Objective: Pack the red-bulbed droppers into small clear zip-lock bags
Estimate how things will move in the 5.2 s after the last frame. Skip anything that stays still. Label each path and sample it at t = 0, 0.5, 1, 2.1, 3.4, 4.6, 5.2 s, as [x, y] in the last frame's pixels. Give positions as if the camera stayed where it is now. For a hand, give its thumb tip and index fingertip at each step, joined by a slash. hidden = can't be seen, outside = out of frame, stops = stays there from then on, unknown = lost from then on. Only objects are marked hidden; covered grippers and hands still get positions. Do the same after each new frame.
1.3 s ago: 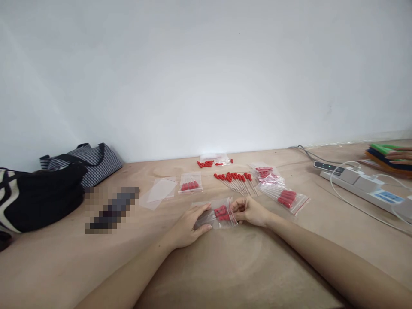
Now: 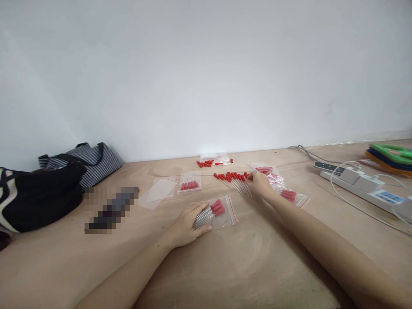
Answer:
clear zip-lock bag with droppers: [214, 213] [214, 213] [214, 213] [214, 214] [210, 210] [208, 207] [209, 205]
red-bulbed dropper: hidden [249, 184] [247, 189] [224, 213] [217, 211] [220, 208] hidden
left hand: [210, 227]/[210, 204] [210, 228]/[211, 205] [211, 228]/[211, 204] [211, 228]/[209, 203] [201, 219]/[199, 210] [197, 225]/[204, 222] [206, 213]/[207, 197]
right hand: [249, 182]/[247, 182] [249, 182]/[246, 176] [246, 187]/[252, 171] [224, 221]/[227, 220] [223, 217]/[226, 218] [223, 213]/[220, 207] [223, 210]/[224, 210]

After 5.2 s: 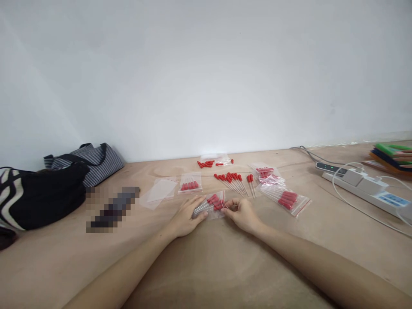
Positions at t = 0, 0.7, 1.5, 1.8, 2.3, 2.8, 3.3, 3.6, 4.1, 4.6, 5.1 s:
clear zip-lock bag with droppers: [209, 206] [210, 207] [211, 207] [211, 207] [211, 207] [211, 207] [211, 207] [212, 208] [211, 208] [211, 210] [221, 208]
red-bulbed dropper: [253, 185] [253, 185] [251, 184] [250, 185] [233, 199] [236, 199] [247, 199] [245, 204] [224, 206] hidden hidden
left hand: [206, 213]/[207, 198] [207, 217]/[208, 200] [206, 217]/[208, 203] [206, 217]/[208, 203] [206, 218]/[208, 203] [206, 217]/[208, 203] [205, 218]/[207, 203] [206, 218]/[208, 203] [208, 221]/[209, 204] [208, 221]/[209, 203] [210, 206]/[217, 201]
right hand: [223, 211]/[224, 211] [224, 203]/[227, 206] [245, 181]/[246, 182] [248, 179]/[251, 174] [239, 186]/[242, 186] [242, 203]/[239, 200] [262, 202]/[254, 202] [257, 204]/[250, 205] [229, 210]/[230, 206] [223, 218]/[231, 208] [244, 217]/[237, 210]

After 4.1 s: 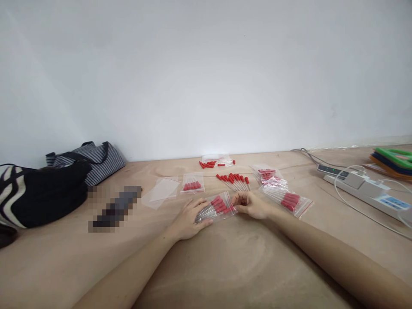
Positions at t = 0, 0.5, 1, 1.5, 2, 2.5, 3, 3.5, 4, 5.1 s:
clear zip-lock bag with droppers: [214, 208] [214, 210] [224, 208] [219, 201] [218, 199] [219, 199] [218, 199] [216, 200] [218, 198] [208, 180]
left hand: [211, 221]/[212, 204] [211, 221]/[212, 203] [213, 206]/[220, 201] [212, 217]/[215, 218] [216, 217]/[215, 211] [212, 212]/[212, 214] [216, 211]/[215, 214] [216, 212]/[215, 216] [204, 208]/[206, 211] [205, 187]/[198, 175]
right hand: [232, 210]/[233, 207] [226, 219]/[234, 208] [247, 217]/[240, 210] [235, 217]/[230, 214] [231, 210]/[230, 210] [231, 209]/[229, 208] [226, 210]/[224, 209] [221, 212]/[222, 213] [228, 207]/[229, 211] [237, 223]/[227, 214]

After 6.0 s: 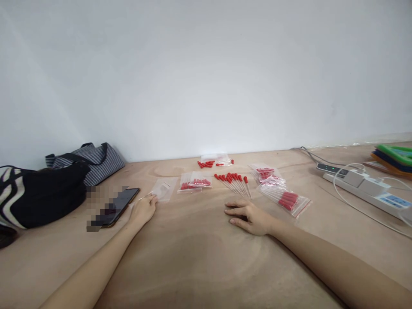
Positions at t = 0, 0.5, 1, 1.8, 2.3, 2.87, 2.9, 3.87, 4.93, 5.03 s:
small clear zip-lock bag: [156, 193] [153, 192] [200, 191] [208, 208] [213, 218] [214, 216] [214, 216] [214, 218] [217, 217] [217, 217]
red-bulbed dropper: [247, 185] [247, 185] [248, 185] [249, 196] [243, 195] [226, 212] [226, 213] [215, 223] stops
left hand: [155, 196]/[157, 196] [155, 199]/[153, 198] [183, 209]/[193, 202] unknown
right hand: [233, 222]/[224, 215] [244, 198]/[238, 197] [248, 179]/[248, 178] [253, 186]/[254, 183] [247, 189]/[251, 187] [231, 212]/[234, 209] [232, 212]/[234, 209] [225, 220]/[223, 223] [240, 176]/[242, 171] [244, 177]/[246, 166]

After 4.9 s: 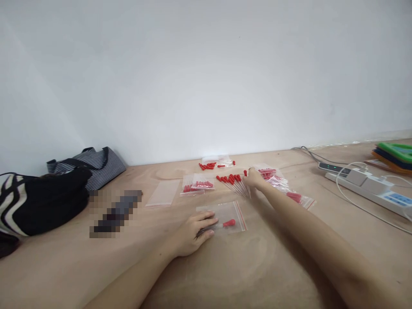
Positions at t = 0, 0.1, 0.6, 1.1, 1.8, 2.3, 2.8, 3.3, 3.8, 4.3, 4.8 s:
red-bulbed dropper: [247, 181] [248, 183] [242, 201] [224, 216] [220, 219] [220, 219] [220, 219] [220, 219] hidden hidden hidden
red-bulbed dropper: hidden hidden hidden hidden [242, 183] [245, 178] [251, 197] [246, 198] [222, 213] [218, 214] [218, 214]
red-bulbed dropper: hidden hidden hidden hidden hidden hidden hidden hidden hidden [243, 183] [252, 181]
left hand: [212, 232]/[219, 221] [212, 232]/[219, 220] [212, 232]/[216, 211] unknown
right hand: [242, 177]/[244, 172] [246, 178]/[248, 167] [246, 195]/[248, 193] [230, 213]/[235, 214] [239, 182]/[241, 179] [243, 173]/[244, 168] [254, 191]/[257, 184] [252, 192]/[255, 188] [230, 206]/[231, 208] [241, 181]/[242, 181] [251, 174]/[250, 169]

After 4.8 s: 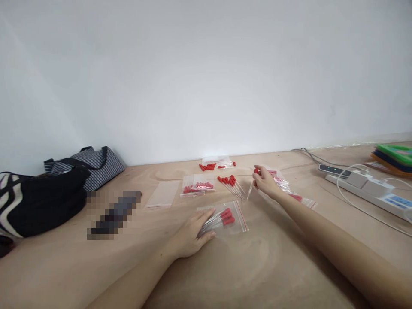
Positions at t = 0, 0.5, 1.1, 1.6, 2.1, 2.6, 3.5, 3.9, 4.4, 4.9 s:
red-bulbed dropper: [252, 183] [249, 205] [232, 216] hidden hidden hidden hidden hidden hidden hidden
red-bulbed dropper: hidden [237, 184] [237, 184] [237, 184] [238, 183] [252, 199] [230, 207] [230, 209] [227, 207] [223, 211]
right hand: [252, 176]/[251, 170] [252, 198]/[253, 194] [239, 220]/[241, 215] [238, 213]/[240, 209] [235, 182]/[236, 178] [253, 194]/[260, 187] [237, 202]/[237, 201] [236, 206]/[236, 207] [231, 204]/[232, 205] [228, 206]/[225, 211]

